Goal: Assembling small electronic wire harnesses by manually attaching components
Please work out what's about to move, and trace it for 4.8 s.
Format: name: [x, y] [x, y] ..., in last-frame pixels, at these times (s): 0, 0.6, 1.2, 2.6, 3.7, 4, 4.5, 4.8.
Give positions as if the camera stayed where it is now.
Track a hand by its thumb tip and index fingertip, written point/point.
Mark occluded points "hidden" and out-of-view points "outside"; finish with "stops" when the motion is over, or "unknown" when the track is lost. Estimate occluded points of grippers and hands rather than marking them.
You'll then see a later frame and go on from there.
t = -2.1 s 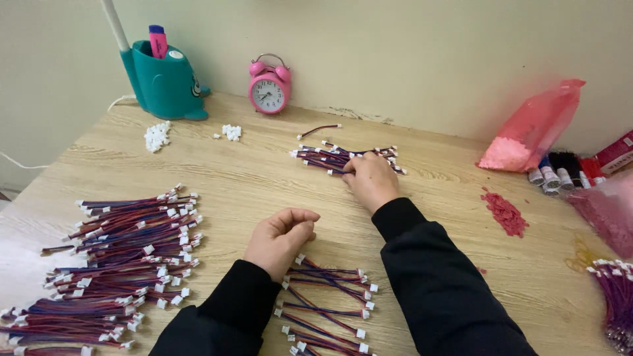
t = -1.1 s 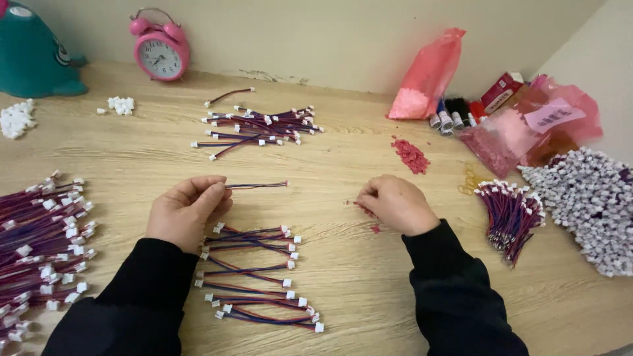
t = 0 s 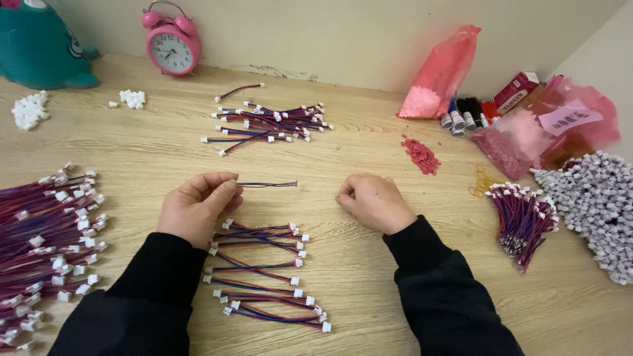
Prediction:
red and blue wire with white connectors: [263, 184] [244, 184] [238, 178] [230, 185] stops
left hand: [235, 183]/[235, 176] [235, 181]/[232, 173] [229, 179]/[228, 174] [227, 184]/[220, 166] stops
right hand: [341, 198]/[345, 198] [247, 170]/[239, 167] [240, 176]/[240, 168] [228, 187]/[228, 183] [245, 187]/[235, 183] [236, 186]/[228, 181] stops

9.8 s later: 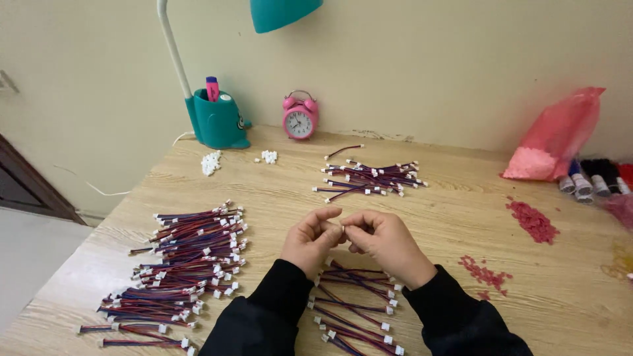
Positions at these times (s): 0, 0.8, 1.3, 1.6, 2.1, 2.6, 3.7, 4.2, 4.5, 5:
red and blue wire with white connectors: [342, 227] [358, 280] stops
red and blue wire with white connectors: hidden [342, 195] [344, 214] [342, 215] [341, 204] [344, 203] [339, 223] [341, 224] [340, 225] [342, 231]
red and blue wire with white connectors: hidden hidden hidden [369, 249] [378, 227] [388, 206] stops
left hand: [340, 229]/[339, 211] [334, 233]/[343, 225] [332, 219]/[323, 205] [320, 217]/[322, 212] [312, 212]/[312, 207] [319, 218]/[318, 209] [331, 224]/[331, 218] [333, 224]/[328, 212] [334, 224]/[329, 212] [337, 229]/[332, 213]
right hand: [346, 230]/[341, 224] [345, 194]/[344, 191] [351, 211]/[350, 212] [360, 232]/[359, 215] [385, 210]/[388, 197] [476, 254]/[473, 248] [345, 229]/[340, 220] [344, 233]/[344, 217] [342, 234]/[344, 222] [341, 232]/[340, 230]

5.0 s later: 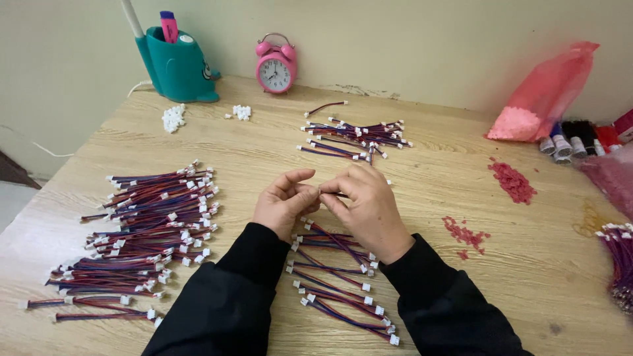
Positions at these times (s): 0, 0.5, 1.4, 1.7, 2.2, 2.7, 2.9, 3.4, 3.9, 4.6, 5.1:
red and blue wire with white connectors: [322, 193] [319, 191] [323, 193] [342, 206] [339, 225] stops
red and blue wire with white connectors: [353, 184] [353, 184] [353, 184] [353, 184] [353, 184] [354, 186] [347, 187] [342, 174] [338, 186] [339, 191] [332, 187]
red and blue wire with white connectors: [372, 158] [372, 158] [372, 158] [372, 158] [372, 158] [365, 177] [363, 180] [348, 177] [335, 174] stops
left hand: [317, 190]/[311, 174] [317, 189]/[312, 173] [322, 193]/[319, 178] [315, 192]/[313, 173] [312, 198]/[316, 177] [316, 197]/[318, 179] [318, 199]/[320, 181] [322, 190]/[311, 164] [304, 181]/[303, 182] stops
right hand: [320, 193]/[319, 191] [320, 192]/[320, 188] [323, 198]/[323, 194] [360, 171]/[356, 165] [366, 174]/[364, 168] [368, 175]/[369, 170] [365, 176]/[371, 172] [343, 172]/[351, 168] [456, 200]/[447, 188] [464, 222]/[467, 225] [360, 183]/[350, 175]

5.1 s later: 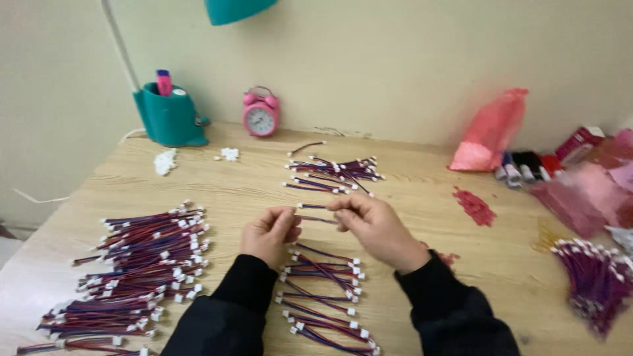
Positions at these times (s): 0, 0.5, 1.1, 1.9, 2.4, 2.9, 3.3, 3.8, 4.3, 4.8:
red and blue wire with white connectors: [315, 219] [303, 216] [310, 219] [304, 223] [303, 222] [308, 233] [304, 251] [307, 254] [339, 215] [340, 216]
left hand: [291, 213]/[293, 211] [292, 216]/[293, 208] [299, 220]/[295, 210] [299, 222]/[295, 206] [297, 219]/[294, 204] [286, 210]/[286, 202] [288, 210]/[286, 202] [295, 212]/[290, 203] [288, 240]/[295, 233] [291, 245]/[292, 240]
right hand: [339, 214]/[330, 207] [311, 222]/[307, 213] [308, 220]/[298, 200] [304, 225]/[304, 224] [305, 224]/[303, 220] [303, 228]/[307, 221] [303, 223]/[306, 219] [298, 226]/[300, 226] [349, 185]/[352, 185] [347, 186]/[349, 186]

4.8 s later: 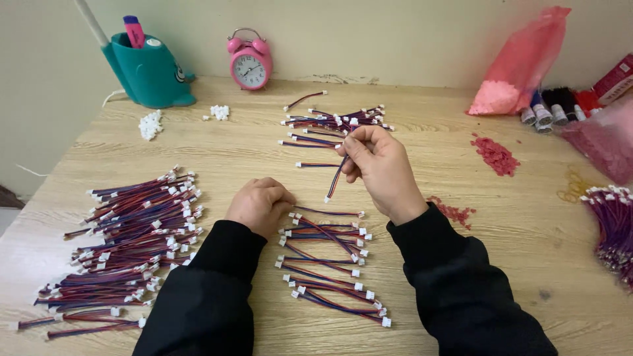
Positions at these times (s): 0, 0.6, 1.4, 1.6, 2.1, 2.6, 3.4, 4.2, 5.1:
red and blue wire with white connectors: [338, 172] [332, 166] [301, 171] [299, 172] [299, 178] [301, 180] [296, 185] [299, 182] [334, 210]
left hand: [292, 205]/[293, 201] [321, 205]/[317, 180] [289, 177]/[291, 168] [287, 175]/[291, 167] [293, 176]/[291, 164] [296, 181]/[291, 167] [296, 185]/[293, 170] [301, 183]/[299, 165] [292, 190]/[287, 165]
right hand: [347, 138]/[349, 138] [348, 135]/[349, 136] [309, 172]/[308, 163] [306, 180]/[304, 166] [298, 181]/[292, 173] [299, 183]/[298, 176] [298, 187]/[295, 184] [299, 187]/[295, 179] [346, 171]/[350, 171]

